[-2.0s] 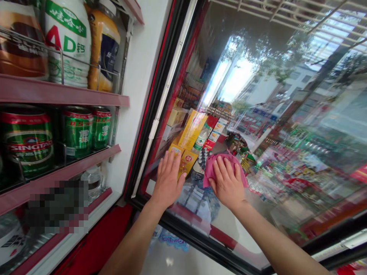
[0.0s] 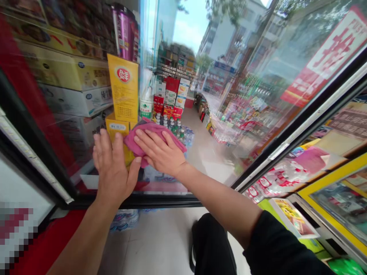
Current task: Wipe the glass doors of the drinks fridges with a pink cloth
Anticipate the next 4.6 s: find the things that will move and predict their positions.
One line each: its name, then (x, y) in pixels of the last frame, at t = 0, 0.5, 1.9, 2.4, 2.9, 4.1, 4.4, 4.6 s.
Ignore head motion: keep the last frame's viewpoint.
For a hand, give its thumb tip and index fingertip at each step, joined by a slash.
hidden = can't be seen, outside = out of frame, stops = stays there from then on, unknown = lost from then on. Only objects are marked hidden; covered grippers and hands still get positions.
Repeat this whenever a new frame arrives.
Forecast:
pink cloth: (154, 141) (234, 149) (250, 139) (242, 155) (246, 150) (192, 127) (232, 134) (249, 133)
left hand: (140, 158)/(118, 133) (182, 168)/(177, 143) (217, 165)/(220, 139) unknown
right hand: (147, 156)/(134, 137) (219, 155)/(232, 142) (234, 140)/(253, 130) (228, 157)/(250, 152) (230, 151)/(254, 146) (182, 140)/(177, 122) (216, 140)/(223, 123) (233, 134)/(251, 121)

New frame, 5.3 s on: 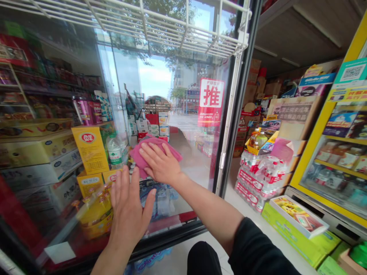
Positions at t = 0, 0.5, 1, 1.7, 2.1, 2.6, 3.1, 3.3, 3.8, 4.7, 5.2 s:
pink cloth: (155, 154) (199, 143) (151, 142) (193, 134) (161, 134) (201, 106) (209, 120) (209, 127) (206, 143) (204, 173) (206, 134)
left hand: (153, 190)/(138, 168) (159, 189)/(146, 167) (156, 175)/(143, 152) (158, 170)/(143, 145) (151, 173)/(136, 147) (165, 170)/(152, 147) (184, 170)/(177, 148) (186, 172)/(179, 150) (188, 175)/(182, 152) (196, 187)/(197, 164) (201, 154)/(203, 133)
right hand: (146, 167)/(139, 151) (188, 148)/(201, 134) (142, 157)/(133, 141) (179, 140)/(188, 123) (152, 145)/(145, 126) (190, 110)/(202, 91) (198, 125)/(214, 112) (197, 133)/(213, 120) (196, 149)/(210, 136) (195, 179)/(201, 165) (195, 143)/(198, 126)

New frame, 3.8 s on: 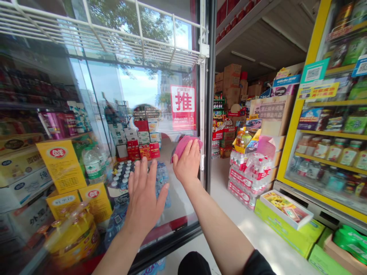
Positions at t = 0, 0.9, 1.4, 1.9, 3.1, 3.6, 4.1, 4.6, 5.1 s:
pink cloth: (186, 148) (189, 178) (185, 139) (164, 137) (116, 146) (117, 148) (41, 149) outside (64, 158)
left hand: (164, 184)/(155, 161) (175, 195)/(173, 172) (179, 160)/(178, 139) (160, 157)/(149, 132) (107, 180)/(99, 156) (117, 182)/(101, 154) (52, 187)/(10, 157) outside (67, 197)/(40, 169)
right hand: (176, 154)/(190, 141) (179, 185)/(185, 170) (174, 149)/(175, 132) (151, 149)/(149, 131) (105, 166)/(89, 146) (114, 168)/(102, 148) (37, 175)/outside outside (52, 185)/(24, 164)

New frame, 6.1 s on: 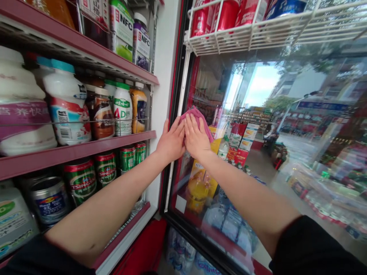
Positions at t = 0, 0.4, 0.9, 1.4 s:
pink cloth: (196, 125) (192, 136) (190, 149) (188, 152)
left hand: (186, 145)/(188, 125) (182, 154)/(186, 134) (181, 165)/(183, 147) (179, 167)/(183, 152)
right hand: (187, 135)/(184, 119) (184, 145)/(182, 127) (182, 157)/(179, 141) (181, 163)/(178, 148)

